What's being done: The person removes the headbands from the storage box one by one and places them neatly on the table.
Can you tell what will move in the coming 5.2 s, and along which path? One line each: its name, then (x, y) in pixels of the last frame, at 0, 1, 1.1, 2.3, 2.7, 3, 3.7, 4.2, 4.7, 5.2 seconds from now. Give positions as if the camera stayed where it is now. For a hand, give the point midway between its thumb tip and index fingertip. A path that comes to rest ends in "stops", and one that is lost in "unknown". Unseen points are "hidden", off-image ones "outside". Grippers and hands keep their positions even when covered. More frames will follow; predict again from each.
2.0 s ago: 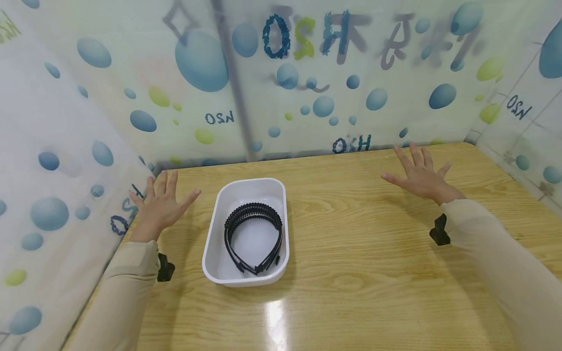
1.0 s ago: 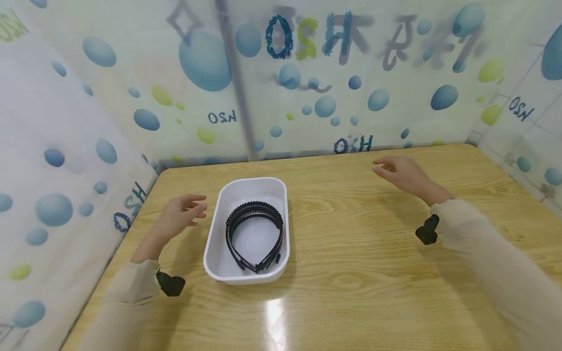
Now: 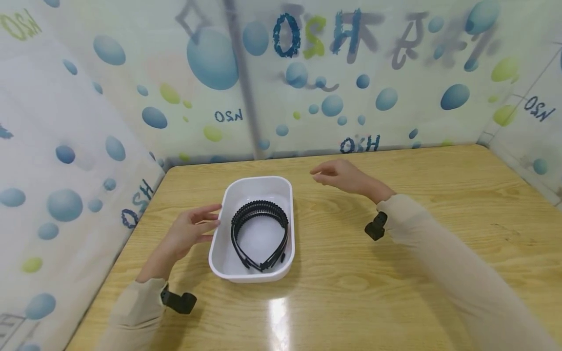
black wavy headband: (259, 233) (259, 233) (259, 233) (259, 232) (258, 230) (258, 228) (268, 206) (298, 189) (322, 185) (322, 188)
right hand: (308, 175) (260, 196) (259, 198) (244, 204) (244, 201) (244, 198) (257, 174) (287, 157) (310, 155) (310, 162)

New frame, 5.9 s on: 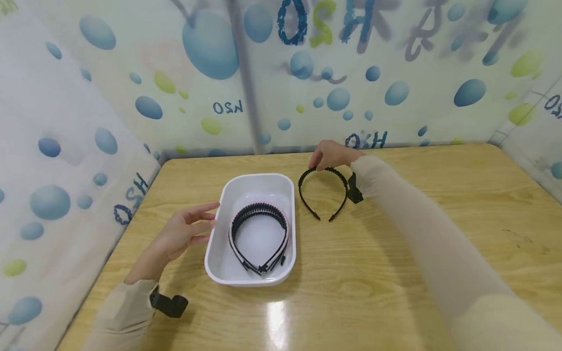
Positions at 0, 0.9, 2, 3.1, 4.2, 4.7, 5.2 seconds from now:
right hand: (310, 168) (310, 174) (301, 163) (270, 191) (251, 205) stops

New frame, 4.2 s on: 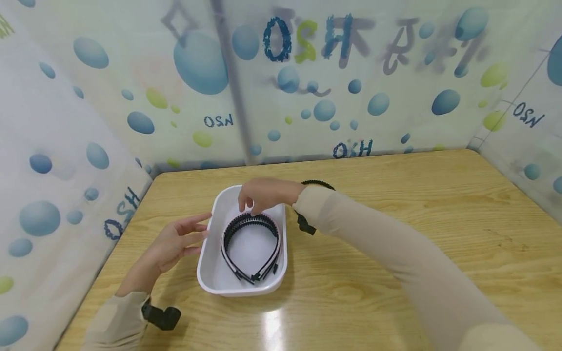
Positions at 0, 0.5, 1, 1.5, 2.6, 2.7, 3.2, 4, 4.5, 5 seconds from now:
pink headband: (250, 246) (250, 246) (250, 246) (250, 244) (249, 226) (250, 222) (269, 209) (313, 198) (338, 197) (353, 197)
right hand: (242, 213) (239, 215) (240, 215) (237, 211) (238, 191) (240, 188) (260, 175) (302, 167) (328, 168) (345, 169)

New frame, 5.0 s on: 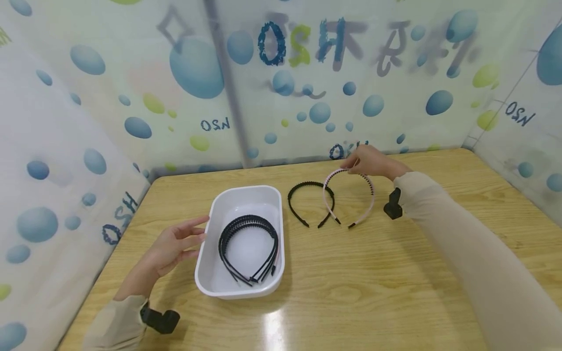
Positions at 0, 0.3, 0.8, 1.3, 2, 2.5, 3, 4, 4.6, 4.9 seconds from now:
pink headband: (349, 197) (354, 196) (359, 195) stops
right hand: (341, 170) (344, 170) (345, 171) (344, 176) (344, 178) (345, 172) (332, 170) (280, 186) (260, 196) (251, 201)

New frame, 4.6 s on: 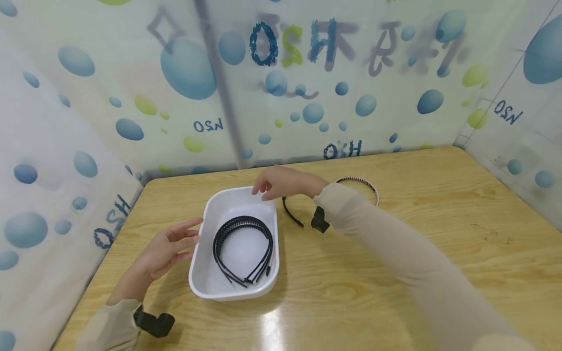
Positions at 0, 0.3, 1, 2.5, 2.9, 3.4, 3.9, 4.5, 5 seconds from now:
black toothed headband: (242, 250) (242, 250) (242, 250) (242, 248) (240, 246) (240, 243) (240, 242) (244, 231) (261, 214)
right hand: (253, 197) (245, 202) (226, 215) (223, 222) (220, 218) (219, 215) (221, 213) (225, 200) (241, 185)

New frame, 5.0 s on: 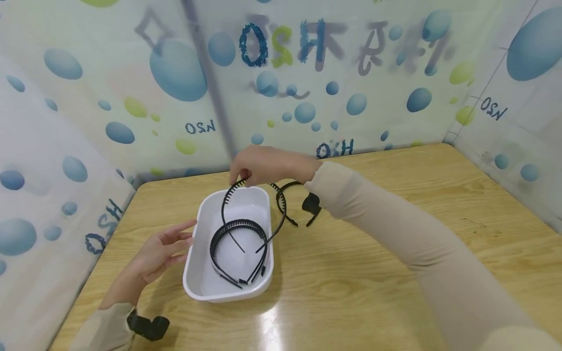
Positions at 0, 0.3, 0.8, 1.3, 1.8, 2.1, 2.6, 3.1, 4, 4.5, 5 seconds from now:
black toothed headband: (254, 214) (267, 204) (293, 198) (318, 195) (341, 192) (350, 188) (362, 184) (371, 177) (386, 178) (395, 184) (398, 189)
right hand: (233, 186) (247, 176) (276, 172) (303, 171) (328, 168) (340, 163) (353, 158) (361, 152) (373, 154) (377, 161) (379, 168)

